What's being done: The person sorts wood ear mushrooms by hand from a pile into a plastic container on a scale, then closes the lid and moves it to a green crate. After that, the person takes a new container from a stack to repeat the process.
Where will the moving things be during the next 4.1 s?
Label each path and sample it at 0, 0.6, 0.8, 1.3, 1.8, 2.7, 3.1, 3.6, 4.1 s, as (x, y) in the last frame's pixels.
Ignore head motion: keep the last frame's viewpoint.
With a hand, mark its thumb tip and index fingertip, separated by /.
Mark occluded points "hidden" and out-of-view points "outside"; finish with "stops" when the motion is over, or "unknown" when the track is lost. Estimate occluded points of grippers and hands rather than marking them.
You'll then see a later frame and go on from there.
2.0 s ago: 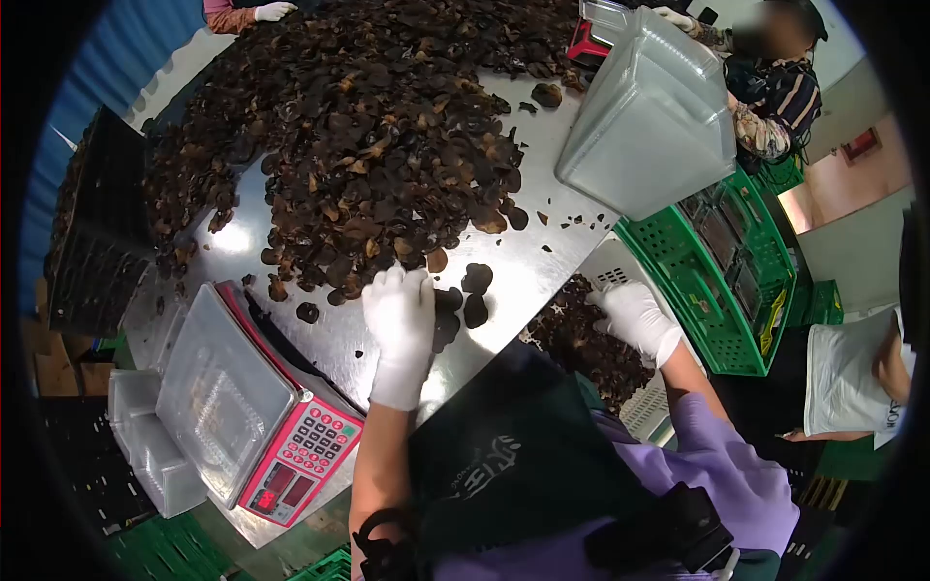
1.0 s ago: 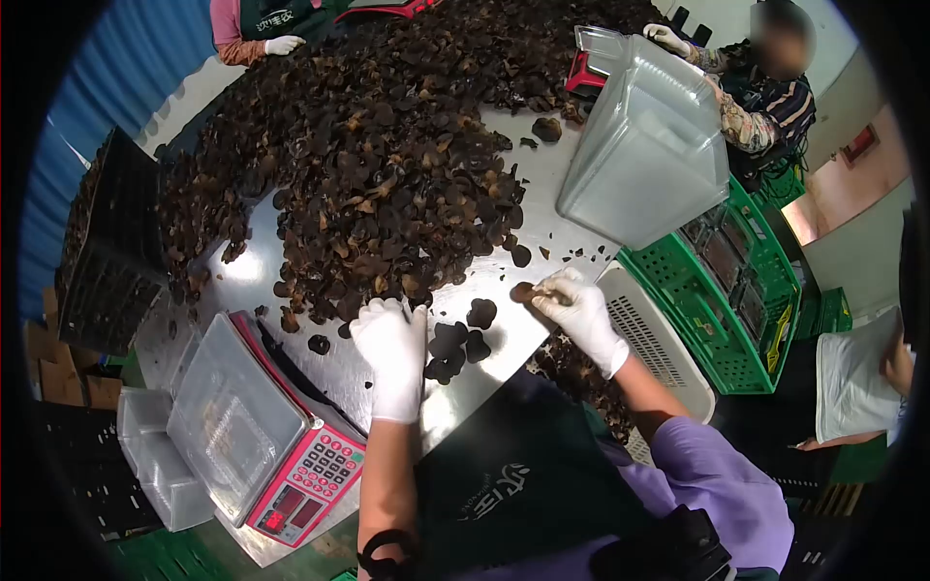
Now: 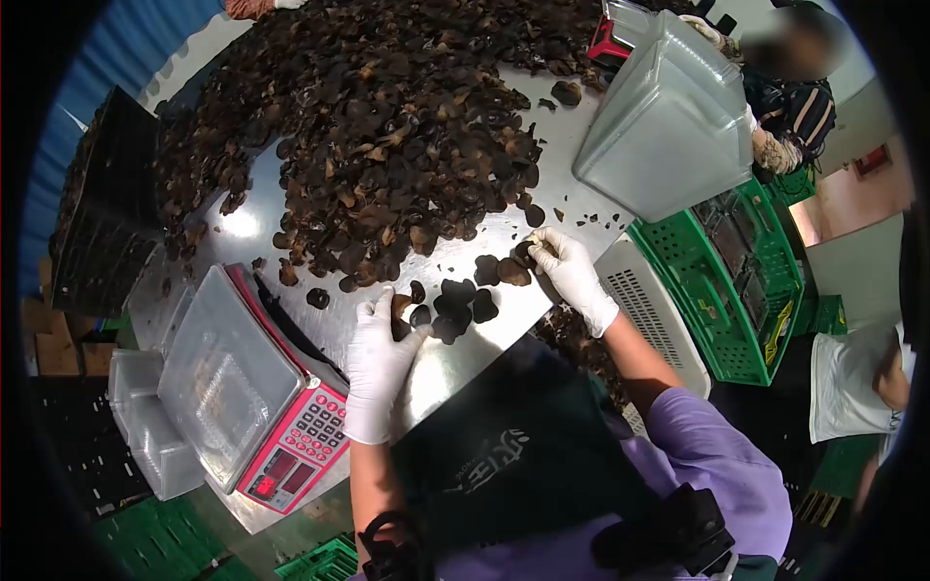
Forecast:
bunch of dark wood ear mushrooms: (458, 306) (458, 306) (458, 306) (458, 306) (458, 306) (458, 306) (452, 318) (470, 310) (417, 344)
left hand: (418, 330)/(388, 291) (446, 293)/(442, 292) (587, 365)/(595, 336) (465, 278)/(463, 265) (470, 263)/(462, 260) (548, 369)/(555, 325) (438, 358)/(382, 282) (474, 337)/(446, 284) (427, 345)/(405, 318)
right hand: (529, 250)/(527, 247) (562, 239)/(557, 231) (561, 247)/(551, 236) (517, 251)/(510, 237) (539, 261)/(533, 249) (514, 285)/(500, 224) (501, 294)/(482, 260) (488, 327)/(471, 278) (429, 346)/(410, 313)

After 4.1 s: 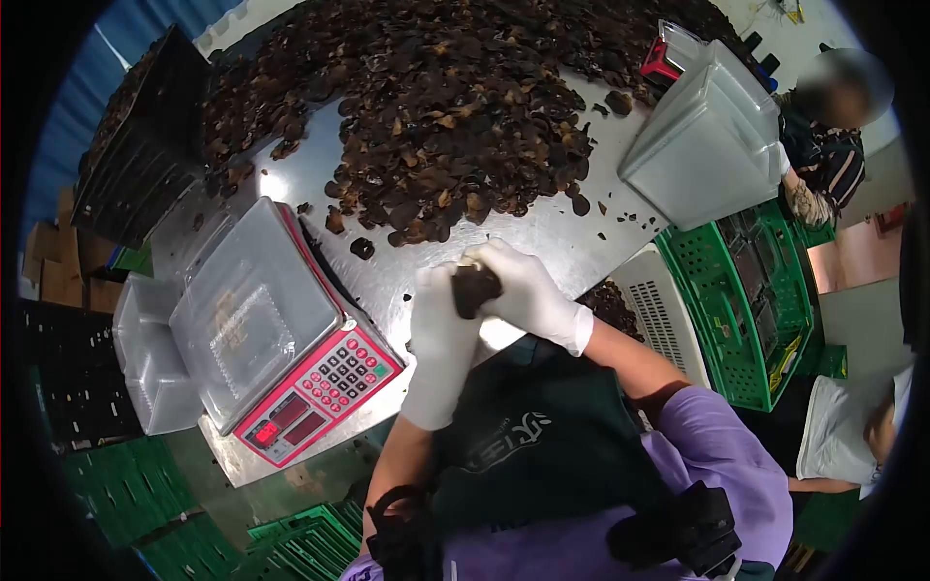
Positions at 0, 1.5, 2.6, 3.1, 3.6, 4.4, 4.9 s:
bunch of dark wood ear mushrooms: (474, 289) (244, 341) stops
small handful of brown wood ear mushrooms: hidden hidden (526, 232) (500, 204) (605, 219) (497, 218) (631, 241)
dark oval wood ear mushroom piece: hidden hidden hidden hidden hidden (424, 242) (473, 271)
left hand: (473, 302)/(458, 271) (511, 323)/(516, 304) (445, 239)/(425, 227) (436, 257)/(428, 239) (481, 244)/(473, 243) (423, 246)/(421, 230) (567, 295)/(572, 279)
right hand: (475, 302)/(465, 265) (566, 230)/(555, 221) (512, 235)/(511, 220) (493, 216)/(494, 196) (623, 208)/(590, 204) (493, 226)/(496, 213) (634, 232)/(622, 233)

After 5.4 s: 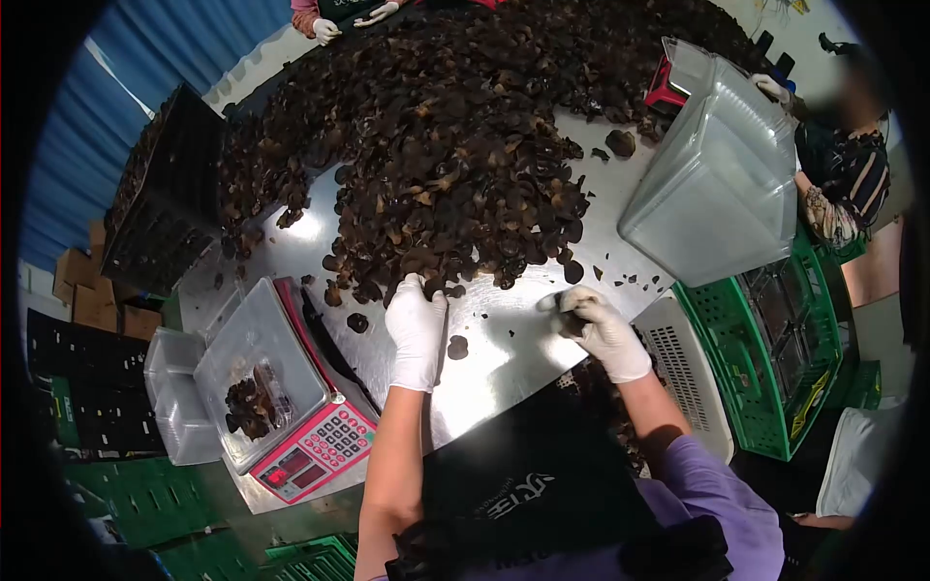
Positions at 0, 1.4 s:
left hand: (436, 294)/(419, 287) (378, 325)/(390, 307)
right hand: (575, 311)/(563, 306) (645, 378)/(646, 358)

